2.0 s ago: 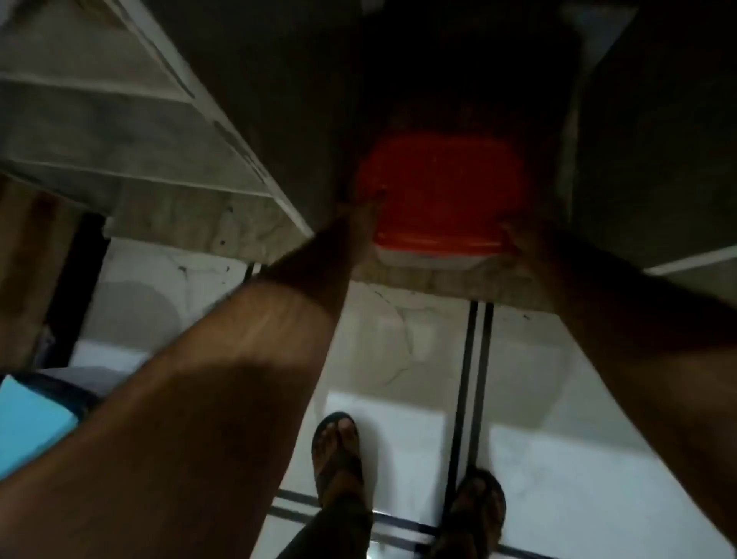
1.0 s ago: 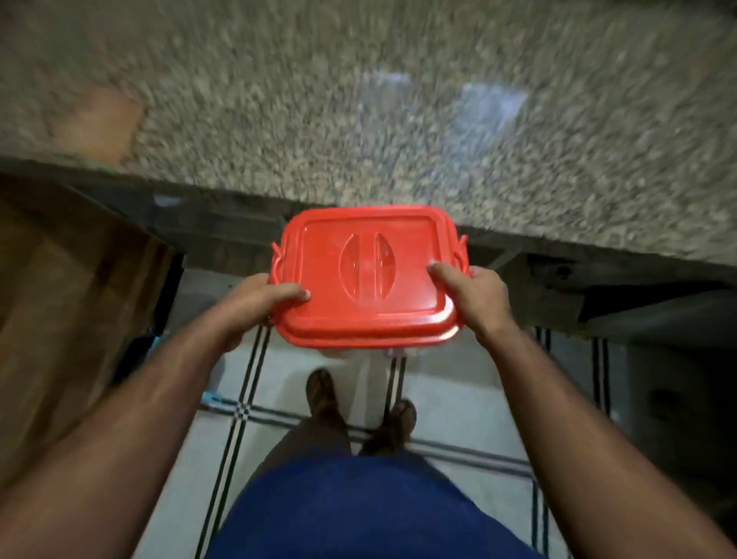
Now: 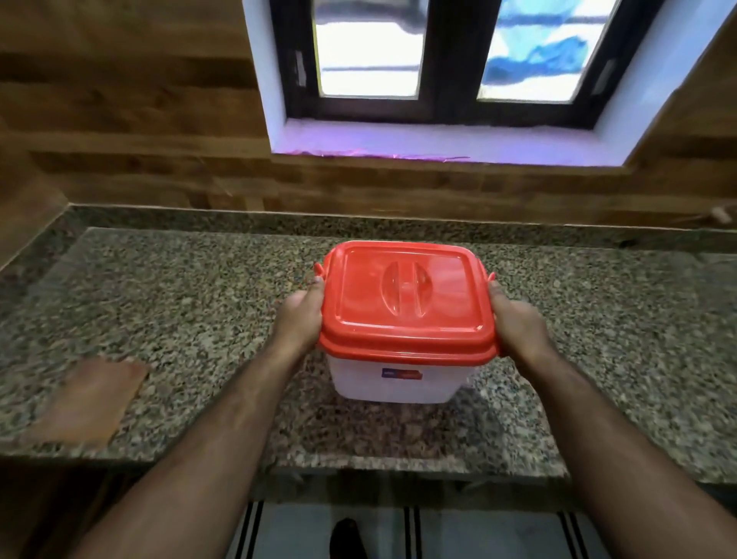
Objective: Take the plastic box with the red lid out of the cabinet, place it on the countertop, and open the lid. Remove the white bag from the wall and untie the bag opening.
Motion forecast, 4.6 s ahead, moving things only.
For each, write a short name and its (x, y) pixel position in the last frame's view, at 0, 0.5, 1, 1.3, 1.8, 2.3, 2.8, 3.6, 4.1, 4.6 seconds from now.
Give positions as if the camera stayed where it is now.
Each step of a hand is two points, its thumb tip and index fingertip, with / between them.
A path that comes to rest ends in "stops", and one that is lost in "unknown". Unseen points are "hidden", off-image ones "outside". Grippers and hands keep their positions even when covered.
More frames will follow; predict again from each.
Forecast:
translucent plastic box: (401, 352) (404, 320) stops
red plastic lid: (408, 297) (405, 289) (405, 289) (402, 287) (444, 219) (556, 190) (528, 313) (495, 344) stops
left hand: (320, 272)/(335, 309) (302, 271)/(315, 296) (302, 269)/(315, 280) (305, 257)/(322, 273) (309, 273)/(312, 264) (449, 356)/(406, 352) (451, 356)/(407, 354) (458, 343)/(416, 341) (64, 60)/(57, 77) unknown
right hand: (491, 276)/(482, 320) (504, 287)/(477, 311) (509, 255)/(485, 289) (453, 275)/(476, 285) (496, 215)/(519, 204) (556, 223)/(597, 207) (523, 349)/(519, 354) (473, 224)/(483, 236) (160, 57)/(174, 45) outside

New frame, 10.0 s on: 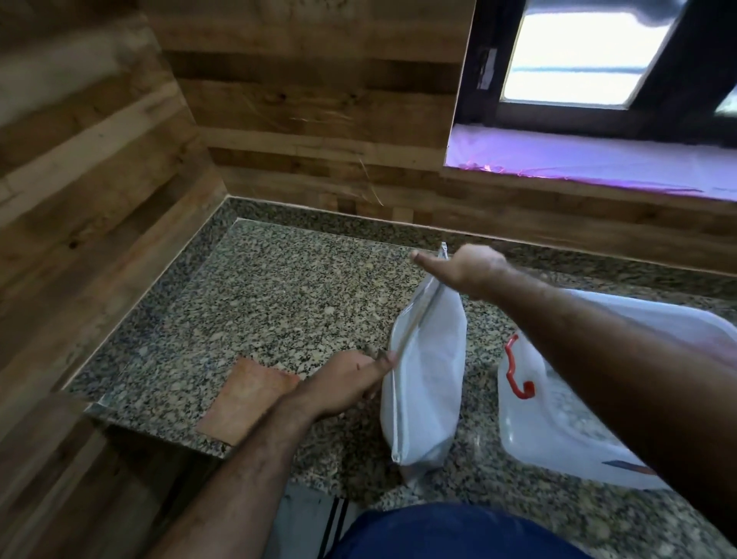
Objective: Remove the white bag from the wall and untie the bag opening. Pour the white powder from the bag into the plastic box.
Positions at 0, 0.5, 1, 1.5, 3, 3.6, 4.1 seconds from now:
white zippered bag: (426, 367) (426, 369) (421, 369) (427, 281) (630, 266) (673, 287) (695, 286)
left hand: (397, 351)/(374, 390) (422, 392)/(404, 401) (375, 320)/(372, 375) (310, 187)/(350, 233) (605, 10)/(586, 95) outside/(653, 71) outside/(708, 49)
right hand: (413, 251)/(459, 278) (420, 297)/(449, 323) (422, 288)/(444, 323) (406, 176)/(455, 202) (736, 230)/outside outside outside

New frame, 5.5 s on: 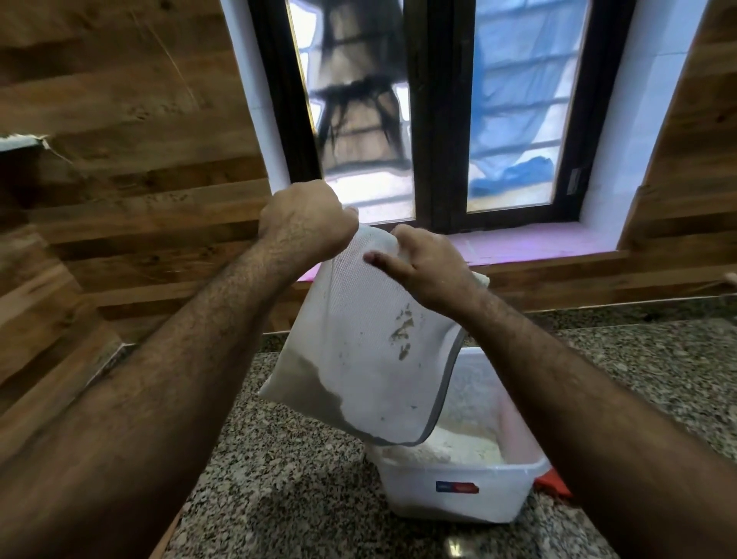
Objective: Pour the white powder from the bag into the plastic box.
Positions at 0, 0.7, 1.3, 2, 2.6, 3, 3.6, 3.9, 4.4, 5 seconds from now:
white zippered bag: (368, 340) (367, 327) (385, 328) (441, 369) (456, 367) (448, 372) (443, 368) (446, 370) (445, 371) (456, 376)
left hand: (349, 201)/(322, 221) (264, 325)/(282, 357) (282, 368)/(293, 373) (324, 315)/(320, 323) (363, 279)/(352, 291) (340, 299)/(356, 287) (318, 300)/(334, 300) (337, 297)/(347, 297) (354, 290)/(333, 272) (448, 325)/(425, 254)
right hand: (365, 252)/(390, 260) (375, 234)/(372, 249) (423, 228)/(413, 246) (558, 312)/(543, 315) (580, 325)/(532, 344) (570, 323)/(520, 323) (591, 319)/(555, 319) (468, 315)/(483, 289) (453, 315)/(481, 323) (448, 294)/(474, 304)

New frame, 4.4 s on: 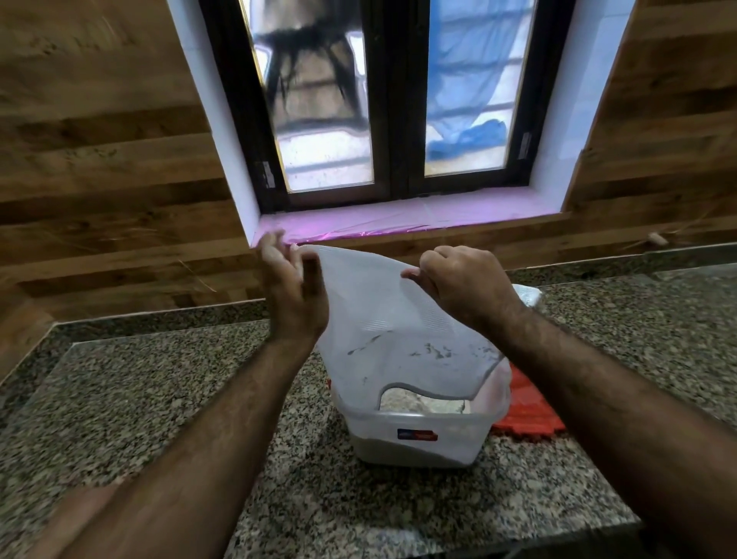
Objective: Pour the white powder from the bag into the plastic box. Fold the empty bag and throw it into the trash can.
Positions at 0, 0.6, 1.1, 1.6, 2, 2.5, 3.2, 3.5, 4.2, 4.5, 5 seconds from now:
white zippered bag: (403, 325) (415, 329) (413, 329) (403, 340) (389, 327) (390, 321) (394, 312) (392, 266) (359, 281) (352, 283) (250, 400)
left hand: (309, 243)/(288, 230) (405, 277)/(382, 208) (401, 345)/(366, 250) (397, 299)/(344, 285) (391, 263)/(336, 274) (387, 249)/(334, 268) (356, 230)/(310, 263) (274, 247)/(283, 297) (287, 300)/(300, 315) (306, 309)/(290, 327) (192, 422)/(203, 437)
right hand: (410, 271)/(437, 277) (405, 249)/(430, 258) (399, 254)/(424, 262) (393, 263)/(415, 267) (430, 281)/(452, 226) (426, 311)/(444, 251) (470, 262)/(531, 221) (472, 270)/(494, 266) (409, 262)/(406, 254) (405, 243)/(405, 237) (265, 362)/(286, 333)

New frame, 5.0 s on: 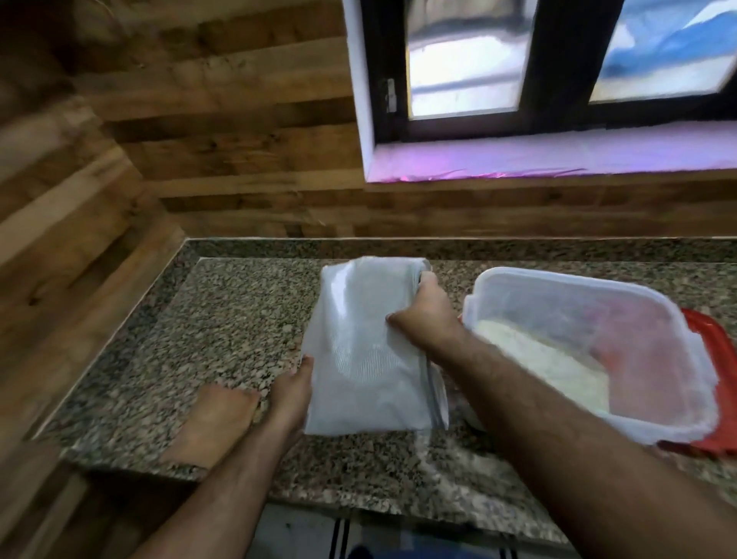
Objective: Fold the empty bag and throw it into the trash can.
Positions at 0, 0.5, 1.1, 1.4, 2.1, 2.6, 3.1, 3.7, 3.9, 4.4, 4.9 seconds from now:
red plastic lid: (685, 386) (685, 386) (685, 386) (685, 386) (685, 386) (685, 386) (698, 352) (585, 239) (559, 291) (542, 335) (534, 340)
white zippered bag: (368, 348) (366, 395) (363, 394) (364, 393) (366, 402) stops
left hand: (309, 356)/(316, 370) (320, 399)/(309, 411) (360, 363)/(351, 320) (353, 379)/(354, 326) (416, 291)/(426, 290) (602, 427)/(528, 393) (619, 432)/(543, 381) (528, 243)/(468, 228) (498, 245)/(507, 254) (518, 295)/(485, 310) (509, 293)/(465, 320)
right hand: (391, 314)/(411, 284) (384, 379)/(429, 339) (330, 424)/(350, 381) (320, 440)/(355, 378) (436, 310)/(442, 301) (721, 359)/(720, 359) (691, 392)/(682, 391) outside (734, 247)/(695, 262) (639, 302)/(659, 300) (638, 310)/(682, 289)

